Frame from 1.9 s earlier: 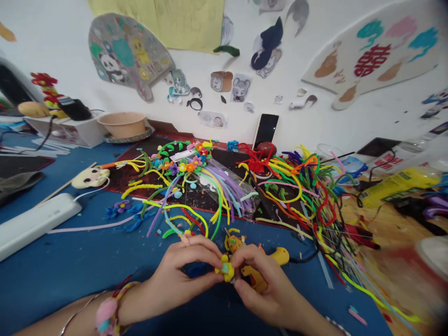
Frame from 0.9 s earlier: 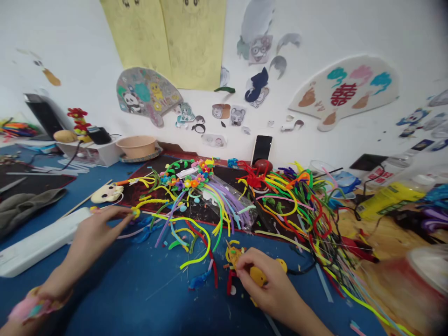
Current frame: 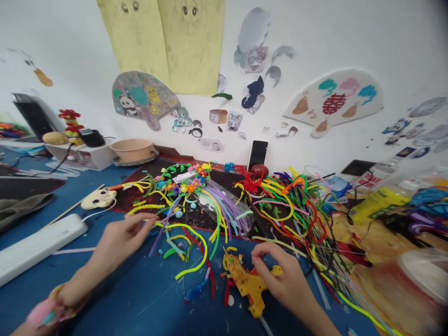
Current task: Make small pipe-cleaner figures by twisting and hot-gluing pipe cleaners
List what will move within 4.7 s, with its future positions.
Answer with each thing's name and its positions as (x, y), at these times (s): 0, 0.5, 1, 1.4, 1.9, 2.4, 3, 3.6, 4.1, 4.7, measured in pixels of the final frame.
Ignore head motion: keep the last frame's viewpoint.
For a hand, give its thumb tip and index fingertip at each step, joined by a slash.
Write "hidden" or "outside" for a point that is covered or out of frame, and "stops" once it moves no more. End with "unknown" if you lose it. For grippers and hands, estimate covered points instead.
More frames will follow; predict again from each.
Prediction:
light blue pipe cleaner: hidden hidden hidden hidden (226, 202) (159, 144) (327, 207) (261, 87) (330, 146) (270, 193)
left hand: (155, 222)/(156, 218) (223, 221)/(229, 211) (232, 233)/(231, 233) (234, 233)/(234, 233) (225, 202)/(228, 203) (101, 120)/(109, 121) (259, 155)/(256, 158) (268, 175)/(264, 179) (264, 203)/(259, 201) (263, 205)/(261, 202)
right hand: (258, 257)/(255, 260) (250, 229)/(241, 223) (246, 228)/(239, 224) (249, 231)/(240, 227) (249, 234)/(240, 227) (249, 233)/(242, 227) (271, 195)/(264, 169) (278, 162)/(275, 154) (276, 183)/(265, 182) (291, 191)/(270, 185)

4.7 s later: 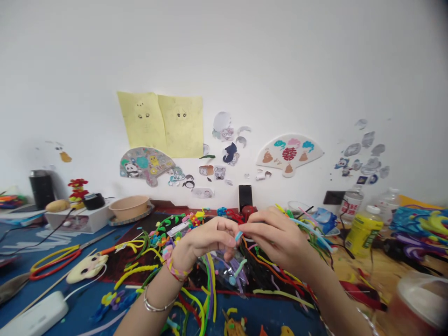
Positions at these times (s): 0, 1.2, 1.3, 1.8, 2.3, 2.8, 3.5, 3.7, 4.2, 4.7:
light blue pipe cleaner: (242, 235) (239, 223) (239, 222) (248, 217) (257, 232) (250, 229) (249, 242) (249, 238) (239, 216) (240, 220)
left hand: (237, 246)/(238, 245) (239, 219)/(237, 224) (240, 220)/(238, 225) (246, 222)/(249, 228) (243, 231)/(248, 231) (247, 227)/(245, 229) (250, 253)/(248, 254) (251, 247)/(246, 250) (241, 218)/(242, 220) (240, 218)/(240, 229)
right hand: (253, 232)/(239, 229) (241, 231)/(236, 231) (242, 231)/(236, 232) (254, 225)/(248, 218) (248, 233)/(245, 231) (255, 224)/(245, 229) (253, 236)/(249, 241) (253, 233)/(248, 237) (246, 226)/(238, 225) (251, 225)/(239, 219)

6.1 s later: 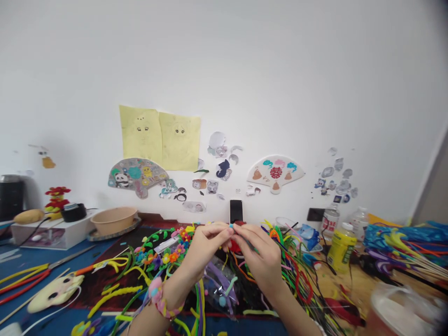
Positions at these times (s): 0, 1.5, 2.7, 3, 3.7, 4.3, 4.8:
light blue pipe cleaner: (232, 227) (233, 230) (242, 228) (243, 256) (248, 286) (265, 324) (263, 289)
yellow hot glue gun: hidden hidden outside outside (259, 324) outside outside
short curved yellow pipe cleaner: hidden hidden (215, 328) (215, 328) (225, 329) outside outside
left hand: (234, 229)/(237, 241) (233, 227)/(235, 235) (230, 231)/(230, 238) (212, 262)/(210, 273) (199, 300)/(199, 310) (206, 335)/outside (199, 306)/(193, 315)
right hand: (238, 236)/(231, 229) (243, 233)/(236, 232) (251, 240)/(244, 238) unknown

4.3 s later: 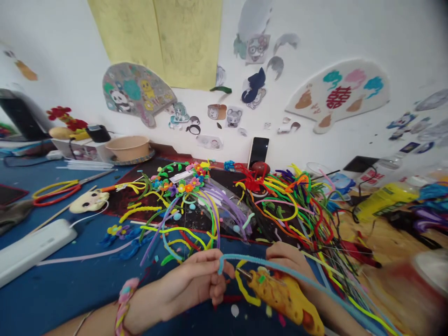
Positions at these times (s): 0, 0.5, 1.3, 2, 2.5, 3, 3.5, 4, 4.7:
light blue pipe cleaner: (298, 274) (307, 245) (301, 257) (308, 255) (295, 248) (290, 257) (282, 246) (292, 240) (294, 247)
yellow hot glue gun: (283, 298) (270, 306) (279, 306) (286, 306) (288, 295) (287, 284) (286, 273) (281, 268) (280, 266)
short curved yellow pipe cleaner: (243, 289) (229, 302) (231, 314) (232, 306) (233, 297) stops
left hand: (223, 266)/(224, 266) (215, 242)/(208, 250) (217, 249)/(212, 260) (219, 252)/(214, 262) (225, 254)/(222, 259) (235, 263)/(233, 270) (227, 255)/(226, 261) stops
right hand: (276, 274)/(265, 270) (267, 285)/(255, 278) unknown

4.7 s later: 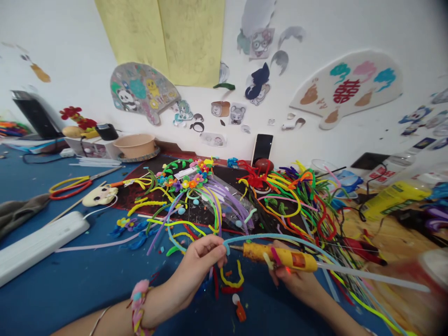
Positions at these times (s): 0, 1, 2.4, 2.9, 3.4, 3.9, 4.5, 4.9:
right hand: (277, 272)/(272, 270) (274, 271)/(272, 270) (274, 269)/(269, 270) (276, 271)/(275, 276) (274, 272)/(275, 276) (276, 272)/(274, 272) (273, 271)/(277, 279) (277, 278)/(279, 276)

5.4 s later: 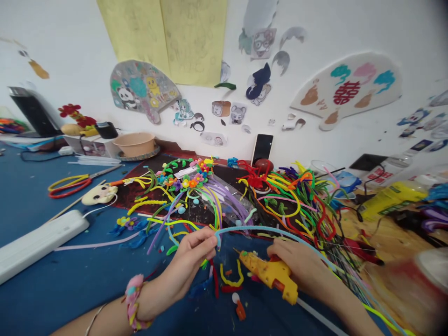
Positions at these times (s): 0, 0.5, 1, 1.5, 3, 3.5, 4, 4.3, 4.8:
light blue pipe cleaner: (287, 233) (307, 222) (301, 179) (300, 157) (285, 165) (297, 169) (307, 173) (301, 175) (301, 175)
yellow hot glue gun: (270, 273) (283, 284) (283, 284) hidden hidden hidden hidden hidden hidden
left hand: (218, 237)/(214, 249) (234, 215)/(227, 226) (264, 171)/(260, 184) (271, 145)/(268, 155) (285, 161)/(275, 175) (293, 170)/(288, 190) (291, 164)/(288, 175) (287, 164)/(284, 180) (283, 170)/(283, 184)

